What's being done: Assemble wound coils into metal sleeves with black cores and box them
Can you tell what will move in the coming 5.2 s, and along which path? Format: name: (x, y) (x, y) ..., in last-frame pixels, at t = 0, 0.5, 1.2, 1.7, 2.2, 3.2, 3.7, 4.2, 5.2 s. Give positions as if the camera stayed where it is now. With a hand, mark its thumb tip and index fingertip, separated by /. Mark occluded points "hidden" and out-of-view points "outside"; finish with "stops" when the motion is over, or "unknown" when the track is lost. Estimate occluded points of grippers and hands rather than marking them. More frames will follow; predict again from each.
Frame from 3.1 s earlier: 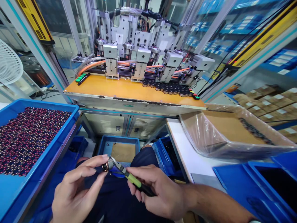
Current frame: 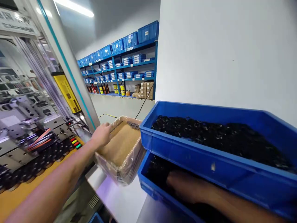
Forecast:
silver metal sleeve: hidden hidden (117, 189) outside outside outside outside outside outside

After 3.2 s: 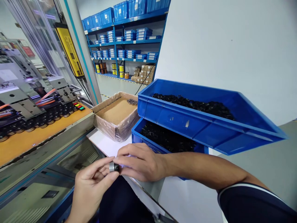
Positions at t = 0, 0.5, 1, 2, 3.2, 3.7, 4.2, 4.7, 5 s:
silver metal sleeve: (112, 167) (114, 169) (113, 171) (110, 173) hidden (99, 172) (109, 175) (109, 175) (108, 179)
black plastic core: (117, 168) (118, 170) (118, 171) (115, 174) hidden (96, 173) hidden hidden hidden
left hand: (116, 173)/(114, 157) (120, 176)/(117, 160) (121, 176)/(115, 161) (116, 180)/(113, 162) unknown

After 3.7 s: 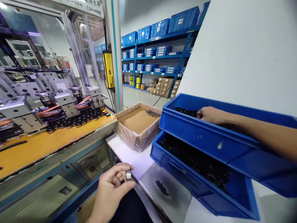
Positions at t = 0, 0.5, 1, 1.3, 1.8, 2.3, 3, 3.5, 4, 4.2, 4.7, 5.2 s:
silver metal sleeve: (129, 175) (139, 181) (142, 181) (137, 185) (147, 187) (146, 181) (128, 167) hidden hidden hidden hidden hidden
black plastic core: hidden (150, 183) (148, 180) (144, 185) (146, 182) (145, 176) (128, 164) hidden hidden hidden hidden hidden
left hand: (135, 181)/(131, 169) (144, 188)/(141, 171) (153, 186)/(142, 172) (147, 192)/(138, 174) (143, 187)/(145, 183) (139, 177)/(139, 166) (126, 170)/(129, 167) (65, 130)/(62, 132) (108, 113)/(106, 110) (136, 113)/(134, 111) (153, 115)/(151, 112) (148, 125)/(148, 123)

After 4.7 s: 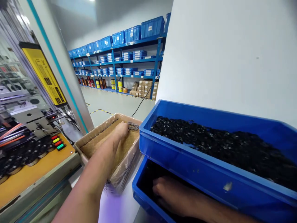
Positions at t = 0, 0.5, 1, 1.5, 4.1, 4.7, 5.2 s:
left hand: (132, 130)/(130, 127) (113, 174)/(115, 164) unknown
right hand: (161, 199)/(160, 202) (154, 185)/(153, 195) unknown

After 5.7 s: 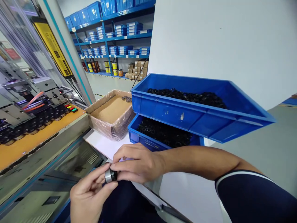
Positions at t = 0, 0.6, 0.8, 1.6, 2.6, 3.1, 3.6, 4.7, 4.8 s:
silver metal sleeve: (108, 177) (112, 181) (112, 183) (115, 176) hidden hidden hidden hidden hidden
left hand: (117, 180)/(108, 164) (118, 181)/(110, 169) (119, 184)/(111, 173) (114, 178)/(114, 169) (3, 143)/(6, 140) (119, 104)/(118, 100) (127, 100)/(125, 98) (99, 185)/(94, 176) (99, 185)/(94, 178)
right hand: (116, 179)/(113, 170) (117, 189)/(112, 173) (118, 184)/(113, 175) (118, 181)/(115, 171) unknown

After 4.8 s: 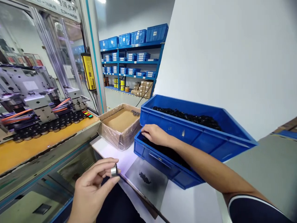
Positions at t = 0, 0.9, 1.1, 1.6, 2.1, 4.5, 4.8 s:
silver metal sleeve: (114, 171) (125, 168) (125, 169) (125, 172) (125, 173) (114, 169) (109, 168)
black plastic core: (147, 139) (131, 166) (130, 169) (131, 172) (130, 172) (112, 170) (112, 167)
left hand: (117, 175)/(116, 167) (130, 175)/(126, 158) (131, 176)/(128, 159) (130, 178)/(127, 162) (131, 178)/(125, 163) (120, 172)/(116, 165) (115, 173)/(112, 161)
right hand: (142, 134)/(141, 137) (135, 168)/(130, 161) (134, 172)/(131, 164) (134, 173)/(130, 166) (133, 175)/(130, 167) (165, 119)/(165, 126) (159, 109)/(158, 107)

